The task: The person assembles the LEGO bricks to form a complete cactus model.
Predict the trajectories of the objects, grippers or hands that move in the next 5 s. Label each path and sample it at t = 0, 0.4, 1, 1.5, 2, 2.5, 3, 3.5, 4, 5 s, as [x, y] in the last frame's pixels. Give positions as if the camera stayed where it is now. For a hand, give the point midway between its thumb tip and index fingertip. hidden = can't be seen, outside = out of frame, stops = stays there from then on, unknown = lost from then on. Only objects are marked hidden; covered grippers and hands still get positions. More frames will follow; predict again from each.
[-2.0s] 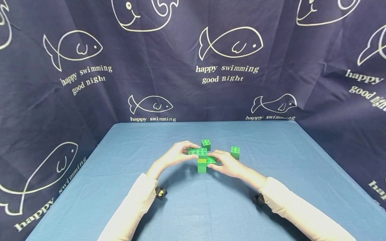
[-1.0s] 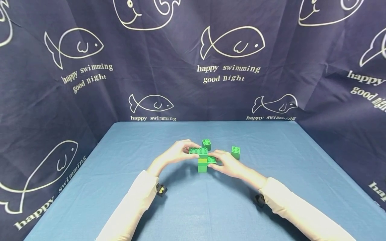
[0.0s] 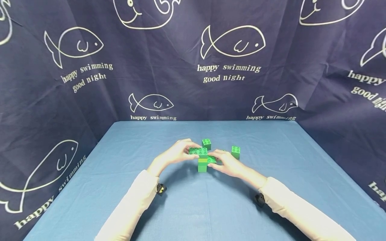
right hand: [211, 161] [211, 161] [212, 161] [212, 161] [212, 161] [212, 161] [217, 158] [224, 157] [231, 159] [233, 169]

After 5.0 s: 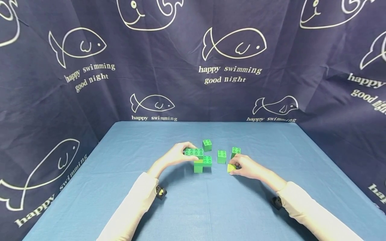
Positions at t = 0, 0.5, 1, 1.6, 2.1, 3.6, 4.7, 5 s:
lime-yellow LEGO brick: [232, 168] [232, 167] [231, 162] [225, 158] [218, 156] [212, 157] stops
right hand: [234, 170] [235, 168] [233, 164] [227, 159] [221, 157] [213, 159] stops

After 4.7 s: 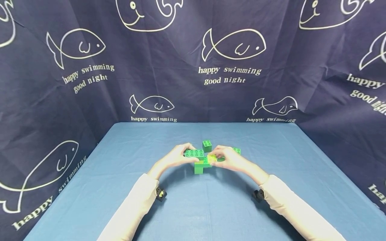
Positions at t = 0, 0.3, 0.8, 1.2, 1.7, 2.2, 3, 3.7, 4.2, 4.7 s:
right hand: [213, 160] [213, 160] [216, 160] [220, 156] [222, 154] [222, 155] [223, 156] [223, 158] [223, 159] [225, 154]

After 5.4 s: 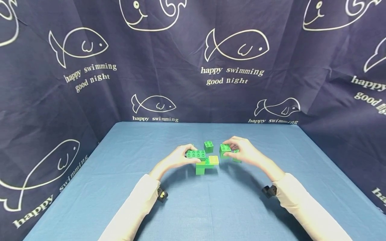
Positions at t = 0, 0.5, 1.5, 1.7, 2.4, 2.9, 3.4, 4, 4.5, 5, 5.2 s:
small green square LEGO brick: [225, 150] [224, 150] [221, 153] stops
right hand: [228, 150] [226, 150] [223, 154] [223, 154] [222, 155] [222, 156] [221, 156] [221, 157] [226, 154] [234, 151] [236, 151]

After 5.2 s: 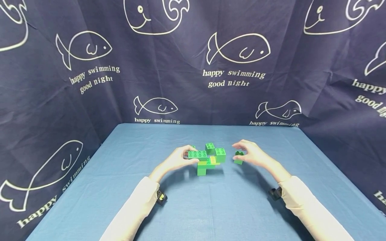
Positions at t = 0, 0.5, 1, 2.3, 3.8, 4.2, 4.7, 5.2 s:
small green square LEGO brick: [239, 157] [239, 157] [240, 156] [240, 157] [239, 147] [238, 143] [234, 140] [226, 141]
right hand: [237, 153] [240, 154] [240, 156] [243, 158] [242, 147] [241, 143] [237, 141] [228, 142]

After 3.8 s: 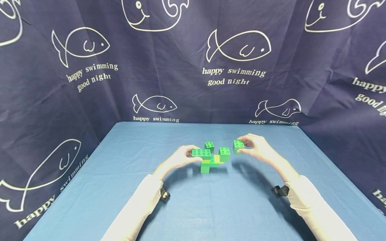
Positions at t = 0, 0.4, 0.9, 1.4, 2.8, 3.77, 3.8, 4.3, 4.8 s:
small green square LEGO brick: [239, 146] [238, 143] [234, 139] [226, 141] [208, 146] stops
right hand: [242, 146] [241, 142] [237, 140] [228, 141] [211, 147] stops

